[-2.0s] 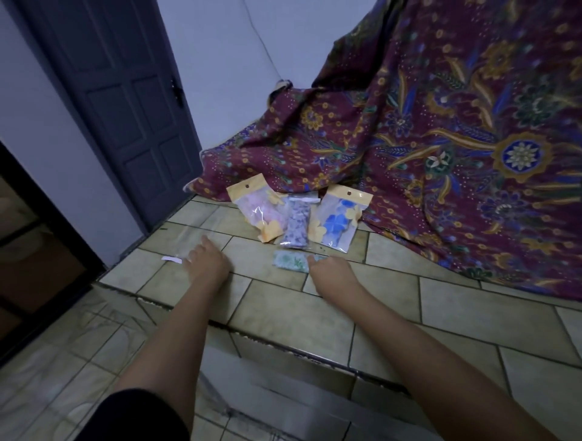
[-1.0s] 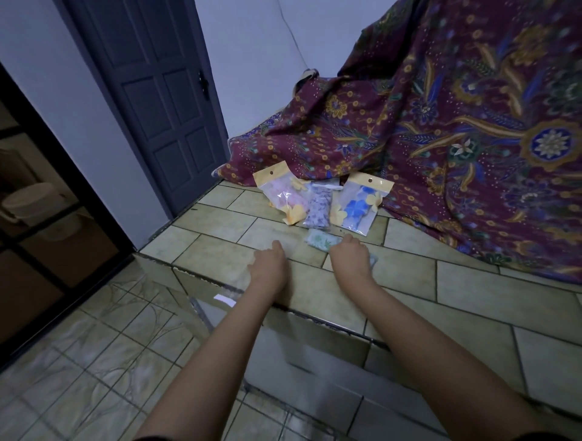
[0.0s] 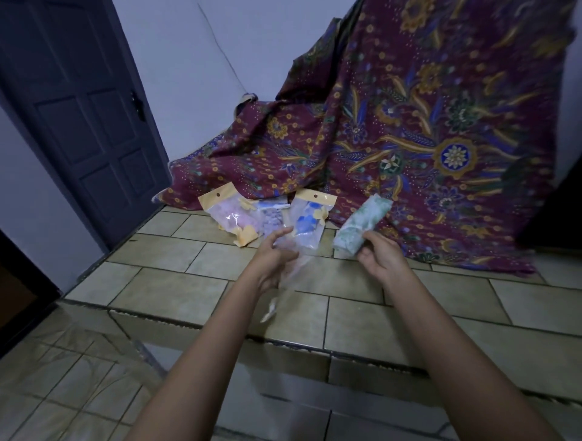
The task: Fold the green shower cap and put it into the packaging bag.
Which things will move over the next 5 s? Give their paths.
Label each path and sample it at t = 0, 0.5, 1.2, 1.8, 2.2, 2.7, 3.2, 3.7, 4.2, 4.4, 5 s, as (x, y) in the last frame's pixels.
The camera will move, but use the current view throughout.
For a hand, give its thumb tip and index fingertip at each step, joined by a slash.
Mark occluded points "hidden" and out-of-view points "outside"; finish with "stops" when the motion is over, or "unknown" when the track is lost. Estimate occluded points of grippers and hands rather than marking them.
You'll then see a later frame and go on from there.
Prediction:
green patterned shower cap: (363, 224) (373, 214) (339, 232) (329, 235) (326, 234) (313, 235) (310, 241) (317, 231) (345, 235) (349, 237) (336, 243)
clear bag with white header: (284, 280) (332, 300) (322, 316) (308, 326) (308, 330) (303, 327) (298, 333) (306, 332) (301, 325) (299, 326) (302, 321)
left hand: (296, 254)/(296, 229) (313, 269)/(306, 259) (317, 273)/(318, 268) (312, 276)/(309, 277) (315, 278)/(312, 279) (312, 273)/(310, 279) (316, 280)/(314, 281) (318, 277)/(313, 278) (319, 276)/(317, 274) (318, 278)/(318, 274) (313, 278)/(314, 272)
right hand: (356, 234)/(354, 227) (361, 222)/(363, 215) (333, 246)/(332, 234) (323, 247)/(327, 246) (317, 248)/(320, 246) (316, 269)/(314, 241) (320, 271)/(309, 246) (316, 260)/(311, 251) (324, 251)/(327, 249) (327, 252)/(332, 250) (316, 260)/(318, 251)

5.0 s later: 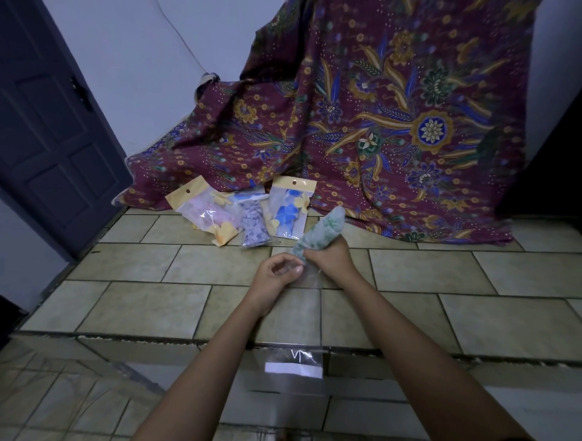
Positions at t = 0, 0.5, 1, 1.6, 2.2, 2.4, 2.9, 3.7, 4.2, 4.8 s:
green patterned shower cap: (321, 233) (316, 229) (309, 229) (325, 238) (339, 294) (342, 290) (353, 288) (358, 297) (357, 299) (298, 262)
clear bag with white header: (295, 318) (291, 319) (292, 313) (309, 300) (335, 291) (341, 287) (351, 285) (358, 303) (359, 304) (298, 262)
left hand: (300, 272)/(301, 266) (297, 268)/(297, 263) (305, 259)/(292, 230) (328, 250)/(316, 216) (351, 237)/(331, 205) (340, 235)/(322, 210) (340, 245)/(338, 232) (334, 253)/(336, 260) (330, 266)/(320, 258) (296, 236)/(279, 232)
right hand: (302, 253)/(303, 243) (304, 253)/(301, 240) (307, 234)/(301, 234) (330, 207)/(330, 189) (339, 212)/(340, 237) (343, 228)/(339, 212) (359, 240)/(360, 234) (369, 254)/(361, 253) (349, 263)/(356, 239) (296, 216)/(296, 209)

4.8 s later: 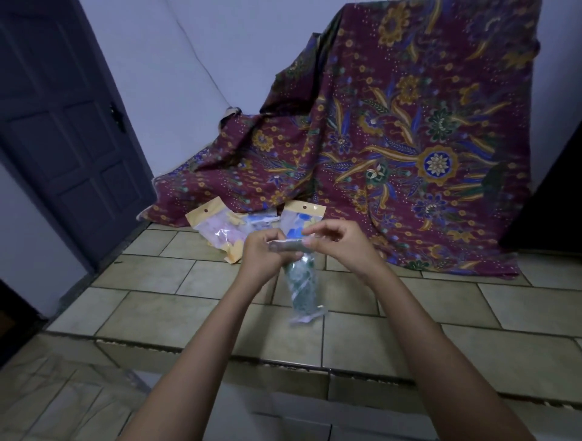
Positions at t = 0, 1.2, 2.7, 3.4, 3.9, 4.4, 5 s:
green patterned shower cap: (302, 282) (267, 242) (333, 202) (313, 223) (313, 209) (246, 229) (234, 251)
clear bag with white header: (302, 282) (267, 242) (332, 202) (312, 225) (314, 211) (244, 230) (233, 251)
pink shower cap packet with yellow header: (221, 229) (221, 229) (236, 228) (235, 239) (221, 233) (213, 220) (213, 220)
purple shower cap in clear bag: (261, 225) (261, 225) (327, 207) (307, 238) (308, 229) (255, 244) (243, 234)
blue flower packet with yellow header: (299, 221) (299, 221) (299, 221) (299, 221) (290, 229) (243, 250) (233, 241)
left hand: (302, 258)/(285, 253) (239, 246)/(244, 236) (250, 235)/(243, 234) (281, 234)/(276, 237) (265, 219)/(263, 225) (222, 206)/(225, 212) (216, 250)/(203, 226)
right hand: (302, 239)/(302, 232) (258, 242)/(282, 237) (317, 210)/(322, 205) (303, 227)/(304, 229) (310, 216)/(308, 215) (244, 234)/(251, 231) (233, 247)/(248, 206)

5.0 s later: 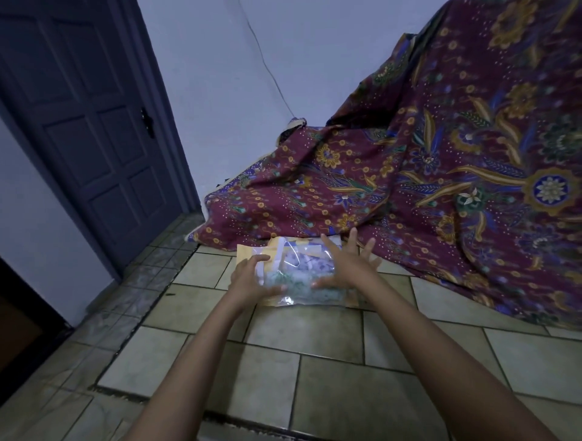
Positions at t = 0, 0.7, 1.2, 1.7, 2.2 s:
green patterned shower cap: (309, 289) (326, 346) (326, 344) (319, 336) (310, 322)
clear bag with white header: (307, 289) (322, 348) (323, 347) (316, 338) (308, 325)
purple shower cap in clear bag: (309, 264) (313, 274) (312, 299) (314, 303) (308, 299)
blue flower packet with yellow header: (303, 275) (306, 291) (307, 297) (314, 288) (312, 288)
left hand: (294, 291)/(270, 257) (300, 280)/(284, 246) (311, 305)/(298, 265) (307, 303)/(311, 274) (307, 289)/(309, 280)
right hand: (309, 286)/(322, 234) (314, 286)/(322, 259) (310, 349)/(302, 276) (317, 348)/(312, 318) (315, 336)/(306, 298)

